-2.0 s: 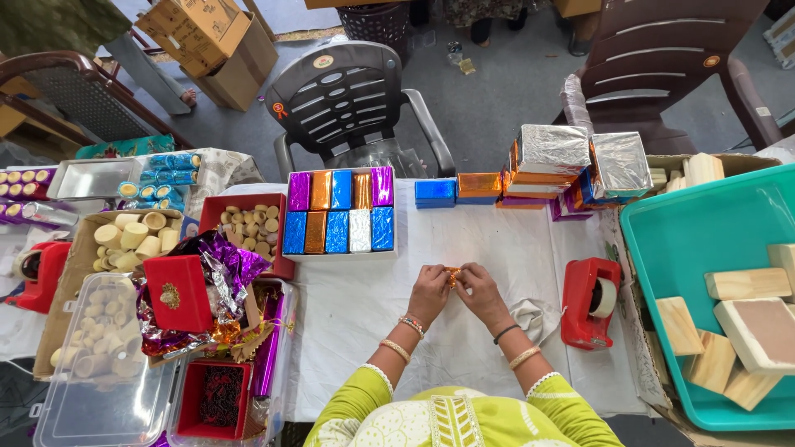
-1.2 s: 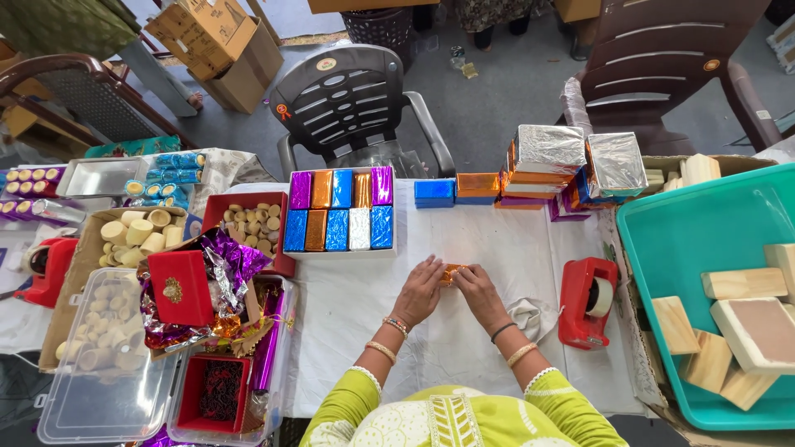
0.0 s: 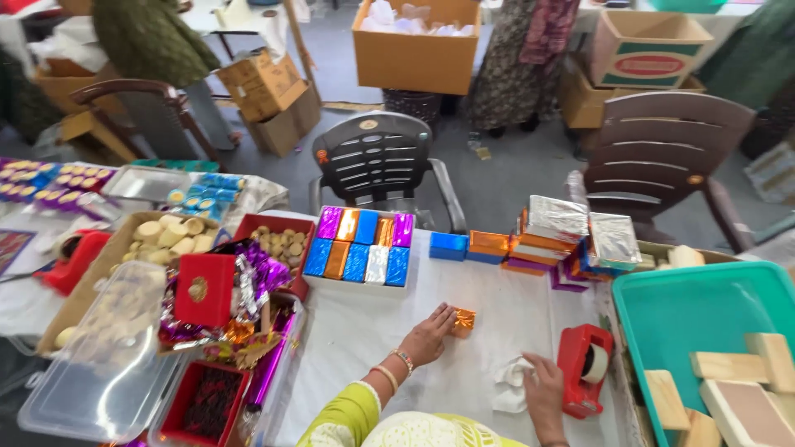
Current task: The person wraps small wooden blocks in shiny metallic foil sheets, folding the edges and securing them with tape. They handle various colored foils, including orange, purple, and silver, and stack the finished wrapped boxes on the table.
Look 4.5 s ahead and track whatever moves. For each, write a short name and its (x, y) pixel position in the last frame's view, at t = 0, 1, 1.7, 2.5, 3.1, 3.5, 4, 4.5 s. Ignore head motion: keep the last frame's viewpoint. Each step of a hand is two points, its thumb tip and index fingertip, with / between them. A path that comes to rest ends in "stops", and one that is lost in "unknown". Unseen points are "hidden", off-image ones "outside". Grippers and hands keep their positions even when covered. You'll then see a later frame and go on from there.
right hand: (525, 370)/(524, 353) (600, 388)/(601, 393) (598, 394)/(606, 391) (599, 410)/(605, 414) (598, 412)/(600, 413) stops

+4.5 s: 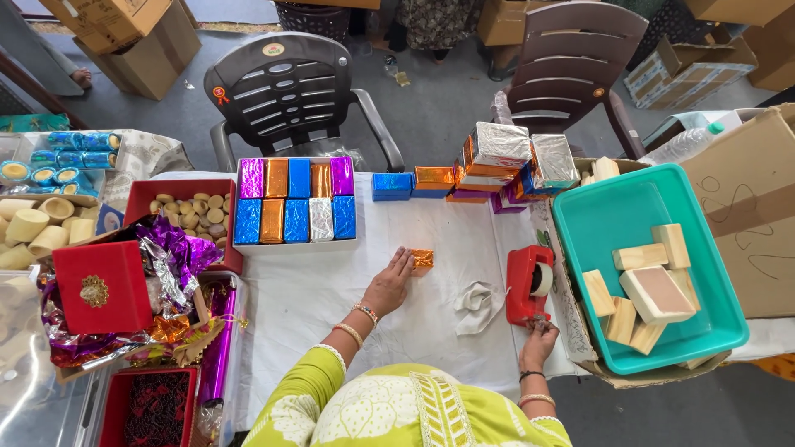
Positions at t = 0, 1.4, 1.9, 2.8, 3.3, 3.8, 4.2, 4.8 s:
large orange foil-wrapped block: (421, 260) (417, 262) (418, 260) (423, 274) (415, 293) (389, 327) (377, 331) (392, 257)
left hand: (401, 284)/(411, 256) (397, 284)/(410, 257) (397, 284)/(410, 256) (399, 300)/(411, 270) (370, 344)/(374, 330) (365, 328)/(360, 313) (358, 328)/(358, 325) (375, 257)/(374, 255)
right hand: (542, 318)/(542, 319) (421, 253)/(422, 253) (418, 257)/(433, 245) (442, 270)/(433, 274) (435, 298)/(429, 289) (409, 314)/(394, 305) (425, 295)/(424, 285) (453, 312)/(457, 288)

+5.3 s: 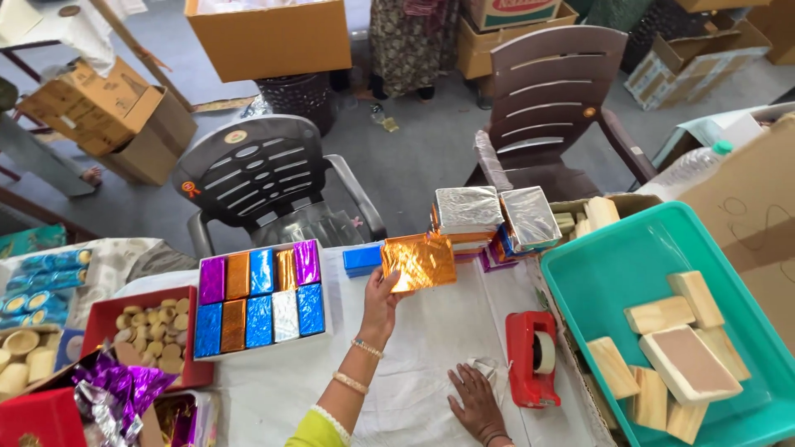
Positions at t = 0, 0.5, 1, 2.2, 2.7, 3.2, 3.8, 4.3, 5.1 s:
large orange foil-wrapped block: (419, 262) (472, 194) (476, 199) (471, 206) stops
small blue foil-wrapped block: (361, 257) (361, 257) (361, 257) (361, 257) (361, 257) (361, 257) (361, 257) (358, 263) (281, 262)
left hand: (395, 271)/(396, 263) (456, 197)/(439, 197) (462, 199)/(442, 201) outside/(406, 421) outside/(398, 439) (350, 410)/(343, 382) stops
right hand: (451, 396)/(451, 369) (450, 400)/(451, 372) (451, 399)/(452, 371) (452, 394)/(452, 369) (449, 395)/(448, 370) (447, 402)/(447, 376) (387, 267)/(389, 239) (370, 273)/(360, 249) (270, 274)/(282, 243)

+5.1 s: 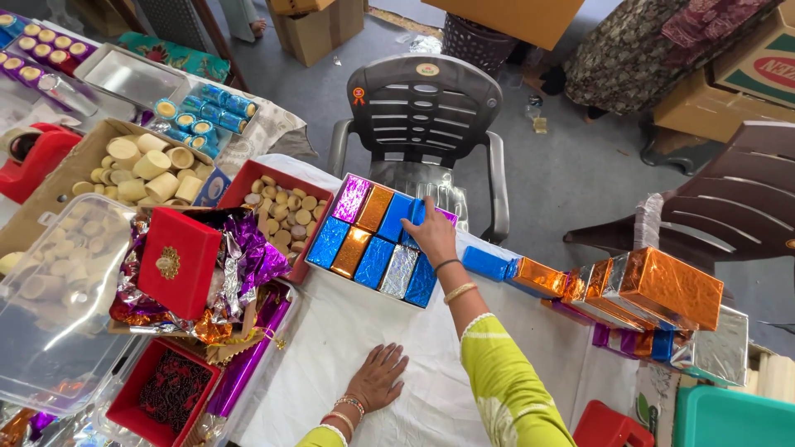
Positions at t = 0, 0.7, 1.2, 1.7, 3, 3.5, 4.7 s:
small blue foil-wrapped block: (416, 216) (423, 213) (482, 241) (478, 244) (469, 299) hidden (471, 301)
small purple foil-wrapped block: (447, 219) (447, 219) (447, 219) (447, 219) (447, 219) (435, 226) (418, 225)
right hand: (402, 222)/(426, 198) (406, 220)/(433, 199) (475, 254)/(491, 227) (475, 261)/(486, 236) (458, 293)/(479, 276) (423, 226)/(450, 208) (462, 314)/(480, 281)

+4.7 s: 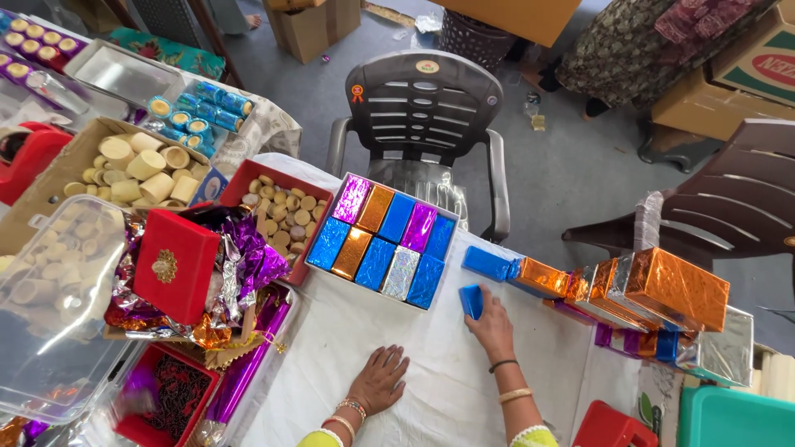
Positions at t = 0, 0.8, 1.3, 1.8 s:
small blue foil-wrapped block: (472, 302) (441, 231) (445, 234) (447, 236)
right hand: (463, 315)/(481, 282) (423, 237)/(454, 215) (434, 259)/(456, 221) (441, 244)/(458, 223)

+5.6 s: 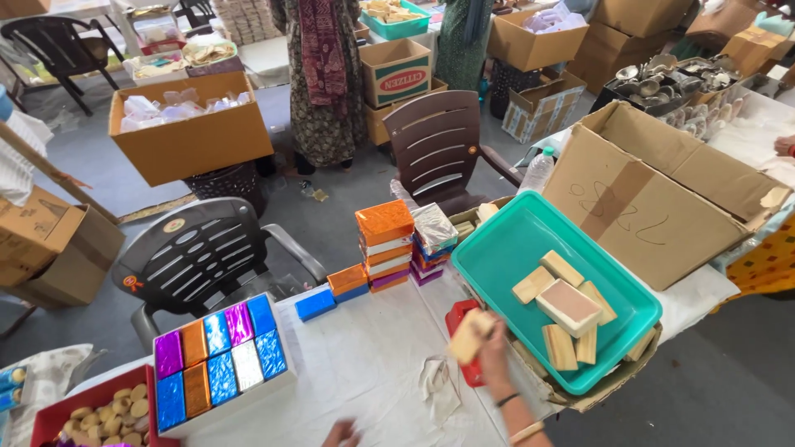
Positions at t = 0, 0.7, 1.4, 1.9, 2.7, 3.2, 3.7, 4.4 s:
white cloth rag: (439, 387) (439, 387) (359, 441) (416, 411) (390, 422) (392, 410) (374, 418) (388, 409)
plain wooden block box: (470, 337) (350, 430) (350, 424) (372, 425) (356, 413) (359, 424) (348, 416) (358, 416)
right hand: (472, 325)/(485, 315) (443, 369)/(446, 339) (364, 418)/(356, 406) (405, 392)/(405, 395) (392, 402)/(380, 411) (384, 418)/(384, 402) (372, 440)/(359, 424) (387, 433)/(383, 419)

